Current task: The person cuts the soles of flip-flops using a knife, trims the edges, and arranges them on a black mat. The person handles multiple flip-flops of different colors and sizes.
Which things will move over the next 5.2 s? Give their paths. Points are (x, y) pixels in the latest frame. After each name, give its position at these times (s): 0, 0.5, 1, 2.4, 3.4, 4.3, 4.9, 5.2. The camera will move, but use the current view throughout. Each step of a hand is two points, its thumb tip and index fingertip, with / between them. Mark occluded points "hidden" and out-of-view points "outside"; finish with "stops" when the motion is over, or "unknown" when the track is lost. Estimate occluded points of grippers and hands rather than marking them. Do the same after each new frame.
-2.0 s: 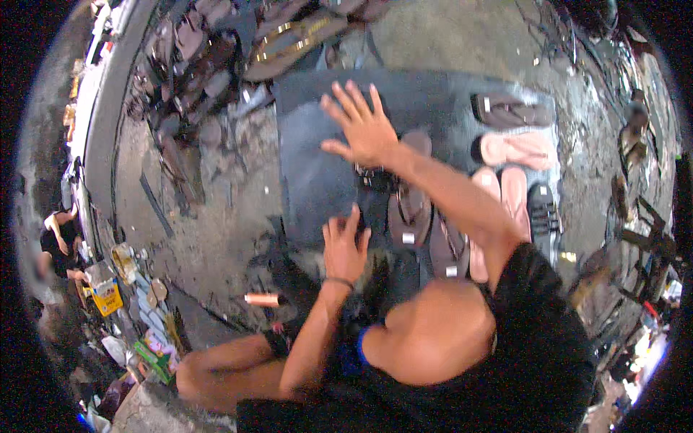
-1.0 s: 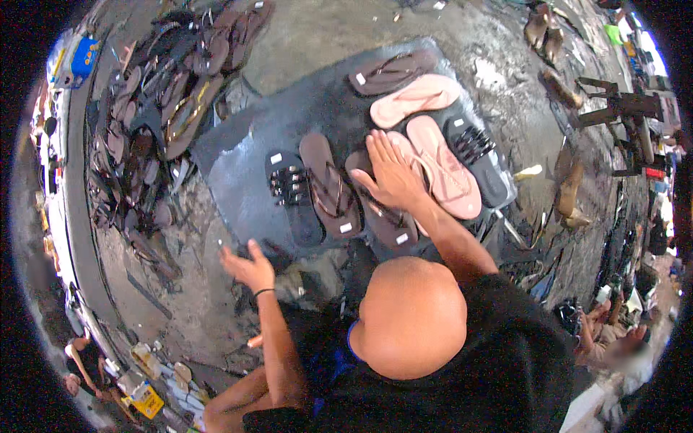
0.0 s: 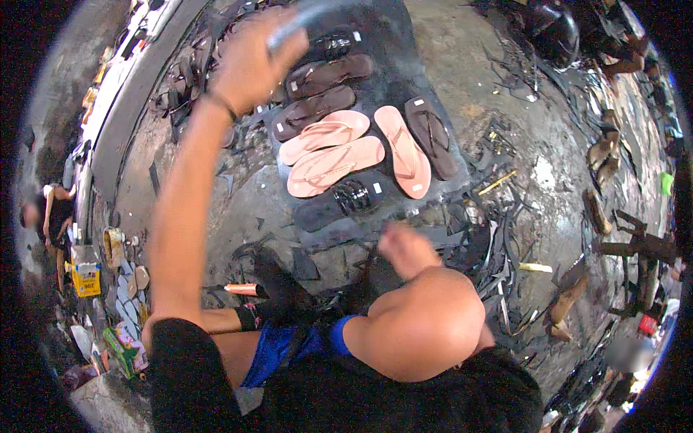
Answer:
long knife with orange handle: (245, 289) (245, 289) (245, 289) (450, 179) (394, 236) (389, 198) (372, 138) (359, 113)
large black rubber sheet: (363, 103) (350, 108) (350, 108) (350, 108) (355, 117) (359, 113) (366, 105) (362, 93)
black strappy sandal: (330, 45) (309, 50) (309, 50) (309, 50) (314, 42) (316, 48) stops
brown flip-flop: (330, 75) (315, 76) (315, 76) (315, 76) (317, 74) (320, 78) stops
brown flip-flop: (314, 111) (299, 115) (299, 115) (299, 115) (301, 111) (305, 115) (309, 117) (308, 111)
pink flip-flop: (323, 135) (306, 141) (306, 141) (306, 141) (314, 136) (318, 138) (321, 139) (319, 132)
pink flip-flop: (336, 167) (319, 174) (319, 174) (319, 174) (319, 164) (324, 164) (329, 163) (323, 154)
black strappy sandal: (344, 201) (331, 209) (331, 209) (331, 209) (317, 197) (325, 197) (323, 191) (313, 184)
left hand: (282, 48)/(270, 22) (298, 218)/(284, 199) (166, 196)/(162, 185) (367, 245)/(375, 222) (367, 222)/(370, 204) (383, 207)/(382, 200) (382, 199)/(379, 193) (375, 193)/(367, 191)
right hand: (383, 247)/(387, 229) (294, 150)/(312, 110) (320, 169)/(342, 130) (414, 199)/(422, 202) (400, 284)/(410, 269) (391, 241)/(403, 226) (389, 184)/(395, 164) (386, 155)/(395, 132)

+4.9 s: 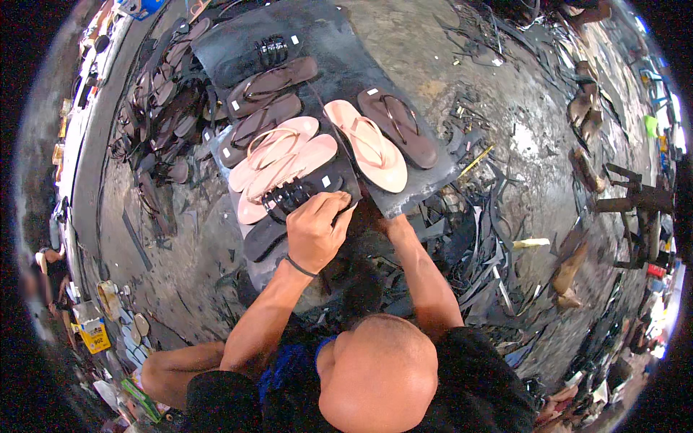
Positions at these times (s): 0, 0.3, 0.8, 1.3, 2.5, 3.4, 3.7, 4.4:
long knife with orange handle: (338, 135) (316, 112) (324, 184) (394, 74) (476, 152) (380, 189) (350, 156) (293, 105)
large black rubber sheet: (319, 103) (313, 91) (311, 128) (300, 132) (366, 113) (357, 117) (361, 126) (360, 122)
black strappy sandal: (265, 54) (264, 53) (266, 72) (270, 79) (419, 63) (404, 72) (401, 75) (404, 85)
brown flip-flop: (273, 86) (272, 84) (270, 103) (270, 110) (385, 73) (371, 77) (370, 83) (368, 88)
brown flip-flop: (260, 129) (257, 123) (252, 145) (248, 150) (335, 66) (326, 66) (326, 71) (320, 72)
pink flip-flop: (273, 152) (268, 146) (258, 173) (256, 179) (308, 82) (295, 82) (295, 85) (288, 82)
pink flip-flop: (288, 174) (279, 167) (261, 203) (260, 214) (276, 101) (265, 101) (263, 103) (252, 103)
black strappy sandal: (287, 206) (273, 202) (255, 241) (252, 251) (229, 98) (234, 119) (233, 121) (220, 121)
pink flip-flop: (366, 145) (364, 142) (345, 195) (338, 219) (301, 162) (288, 158) (293, 165) (294, 157)
brown flip-flop: (397, 128) (395, 126) (378, 174) (371, 191) (325, 187) (297, 188) (303, 191) (312, 172)
left hand: (350, 205)/(345, 200) (338, 202)/(329, 202) (286, 278)/(283, 266) (358, 157)/(333, 126) (263, 139)/(248, 107) (353, 187)/(354, 175) (350, 186)/(346, 179) (314, 205)/(308, 204)
right hand: (362, 182)/(366, 159) (352, 153)/(359, 126) (312, 235)/(319, 229) (385, 113)/(397, 113) (454, 145)/(448, 153) (389, 241)/(398, 229) (371, 211)/(373, 198) (338, 155)/(339, 153)

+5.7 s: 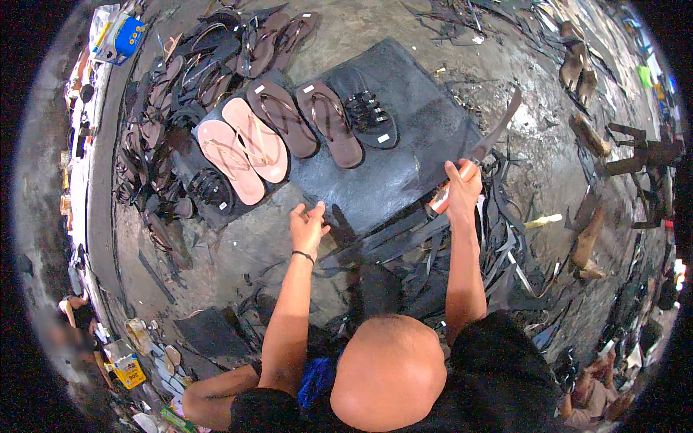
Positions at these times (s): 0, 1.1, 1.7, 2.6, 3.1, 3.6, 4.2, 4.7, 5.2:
long knife with orange handle: (481, 149) (421, 252) (389, 185) (367, 82) (387, 71) (259, 105) (509, 84) (396, 228) (352, 210)
large black rubber sheet: (352, 162) (345, 191) (328, 194) (289, 199) (281, 253) (275, 254) (362, 130) (367, 131) (376, 132)
black strappy sandal: (366, 111) (352, 146) (349, 146) (316, 157) (346, 244) (340, 258) (391, 178) (392, 161) (402, 160)
brown flip-flop: (329, 123) (314, 153) (316, 157) (297, 164) (311, 235) (306, 238) (382, 143) (381, 132) (390, 136)
brown flip-flop: (283, 118) (272, 142) (275, 146) (272, 152) (277, 201) (268, 206) (397, 100) (401, 98) (409, 100)
pink flip-flop: (256, 139) (245, 159) (248, 156) (248, 166) (245, 203) (237, 207) (380, 74) (385, 71) (390, 73)
pink flip-flop: (230, 161) (220, 175) (221, 179) (221, 176) (217, 205) (209, 211) (364, 50) (370, 47) (376, 50)
black strappy sandal: (208, 188) (199, 198) (200, 198) (200, 196) (188, 206) (182, 215) (349, 25) (353, 25) (353, 34)
long black rubber strip: hidden hidden (416, 152) (417, 124) (427, 121) (450, 127) stops
left hand: (321, 203)/(310, 204) (394, 234)/(396, 224) (384, 237)/(385, 228) (312, 291)/(301, 290) (328, 346)/(316, 334) (283, 320)/(284, 327) (293, 239)/(292, 239) (316, 184)/(326, 188) (324, 186)/(337, 216)
right hand: (448, 161)/(459, 161) (430, 303)/(440, 286) (405, 219)/(402, 212) (358, 103)/(366, 93) (383, 115)/(399, 100) (276, 153)/(288, 139) (491, 121)/(480, 125) (400, 277)/(405, 261) (364, 265)/(374, 253)

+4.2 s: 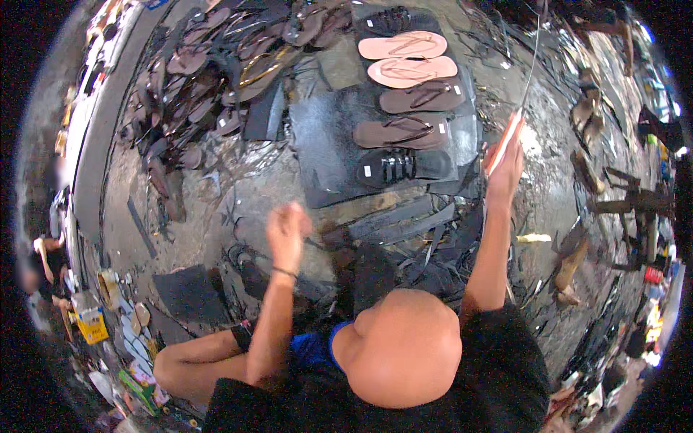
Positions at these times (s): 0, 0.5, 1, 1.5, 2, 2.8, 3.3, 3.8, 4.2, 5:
long knife with orange handle: (523, 103) (404, 214) (370, 189) (465, 175) (552, 164) (434, 165) (435, 140) (364, 202) (353, 179) (273, 130)
large black rubber sheet: (384, 117) (389, 119) (401, 119) (447, 121) (447, 121) (350, 134) (344, 140) (364, 135) (370, 137) (396, 138)
black strappy sandal: (403, 166) (406, 150) (420, 149) (447, 173) (353, 167) (264, 166) (248, 172) (258, 174) (264, 182) (225, 210)
brown flip-flop: (401, 132) (400, 122) (412, 125) (413, 143) (413, 143) (301, 147) (276, 143) (298, 150) (300, 155) (218, 185)
brown flip-flop: (422, 96) (425, 95) (435, 98) (428, 107) (428, 107) (352, 144) (333, 143) (363, 141) (363, 147) (370, 176)
pink flip-flop: (412, 70) (414, 69) (420, 71) (410, 78) (410, 78) (372, 118) (363, 115) (389, 116) (388, 122) (389, 148)
pink flip-flop: (403, 45) (406, 45) (412, 49) (397, 52) (397, 52) (398, 97) (394, 95) (417, 96) (415, 101) (416, 123)
black strappy sandal: (395, 21) (396, 22) (397, 29) (393, 27) (393, 27) (422, 76) (418, 71) (437, 73) (434, 77) (434, 100)
square black rubber piece: hidden hidden (318, 147) (316, 183) (469, 130) (532, 220) stops
left hand: (296, 209)/(293, 211) (331, 158)/(336, 166) (341, 160)/(348, 191) (323, 190)/(333, 235) (517, 144)/(507, 191) (278, 227)/(288, 208) (302, 181)/(301, 153) (328, 181)/(323, 158) (333, 190)/(327, 166) (253, 248)/(234, 233)
right hand: (503, 130)/(490, 133) (397, 261)/(402, 247) (364, 245)/(374, 236) (324, 126)/(322, 123) (496, 196)/(511, 173) (399, 179)/(409, 176) (390, 160)/(404, 158) (371, 249)/(380, 233) (369, 220)/(376, 209) (282, 160)/(295, 158)

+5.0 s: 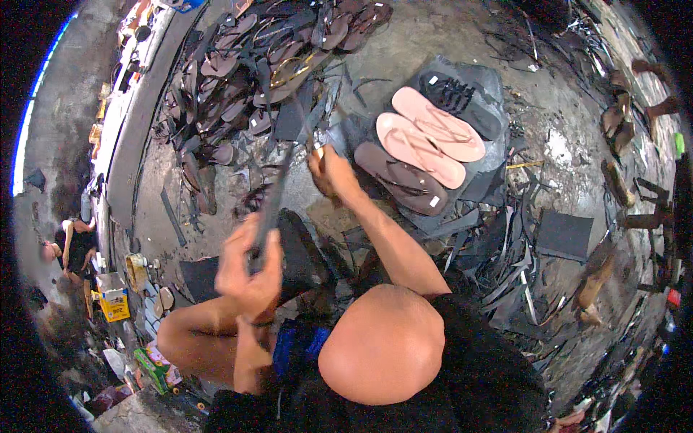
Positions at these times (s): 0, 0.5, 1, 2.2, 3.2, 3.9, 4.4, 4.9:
long knife with orange handle: (306, 128) (473, 186) (477, 194) (477, 194) hidden (425, 284) (338, 260) (340, 244)
large black rubber sheet: (428, 141) (424, 135) (437, 122) (380, 166) (294, 194) (341, 198) (360, 197) (365, 201)
black strappy sandal: (258, 200) (201, 209) stops
brown flip-flop: (253, 177) (215, 191) stops
brown flip-flop: (401, 178) (403, 182) (446, 182) hidden (259, 214) (280, 203) (284, 197) (293, 210)
pink flip-flop: (420, 150) (412, 148) (429, 135) hidden (283, 195) (326, 174) (334, 174) (342, 184)
pink flip-flop: (439, 123) (426, 122) (433, 106) hidden (288, 191) (361, 179) (374, 176) (382, 176)
black strappy sandal: (457, 101) (442, 93) (448, 85) hidden (305, 173) (410, 171) (424, 170) (424, 164)
left hand: (275, 235)/(258, 219) (356, 183)/(369, 151) (373, 149)/(395, 134) (371, 138)/(364, 136) (281, 227)/(282, 219) (273, 208)/(287, 202) (276, 208)/(291, 204) (291, 229)/(305, 225)
right hand: (315, 157)/(328, 156) (448, 223)/(462, 205) (394, 169)/(402, 146) (421, 152)/(446, 150) (467, 222)/(479, 222) (398, 337)/(412, 316) (336, 322)/(356, 307) (339, 287)/(356, 280)

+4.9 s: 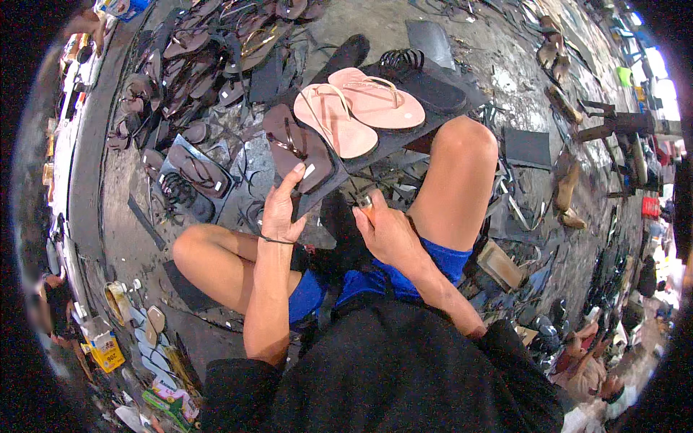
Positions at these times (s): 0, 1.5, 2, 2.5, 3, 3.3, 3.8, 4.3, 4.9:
long knife with orange handle: (346, 171) (258, 132) (332, 221) (300, 278) (259, 278) (250, 289) (201, 231) (262, 216) (344, 247)
brown flip-flop: (296, 147) (264, 278) (238, 313) (254, 329) (258, 326) (261, 327) (225, 282) (227, 238) (242, 259)
pink flip-flop: (335, 120) (336, 169) stops
pink flip-flop: (377, 99) (348, 135) stops
black strappy sandal: (415, 78) (366, 99) stops
left hand: (296, 167)/(307, 164) (292, 333)/(279, 308) (199, 266)/(210, 255) (218, 287)/(232, 273) (251, 300)/(259, 284) (275, 309)/(268, 273) (289, 365)/(288, 317) (217, 226)/(242, 204) (247, 265)/(266, 251)
right hand: (357, 213)/(369, 204) (260, 150)/(260, 171) (338, 238)/(324, 211) (359, 289)/(345, 273) (335, 292)/(314, 266) (324, 288)/(310, 268) (305, 276)/(297, 238) (367, 278)/(365, 252) (371, 274)/(364, 253)

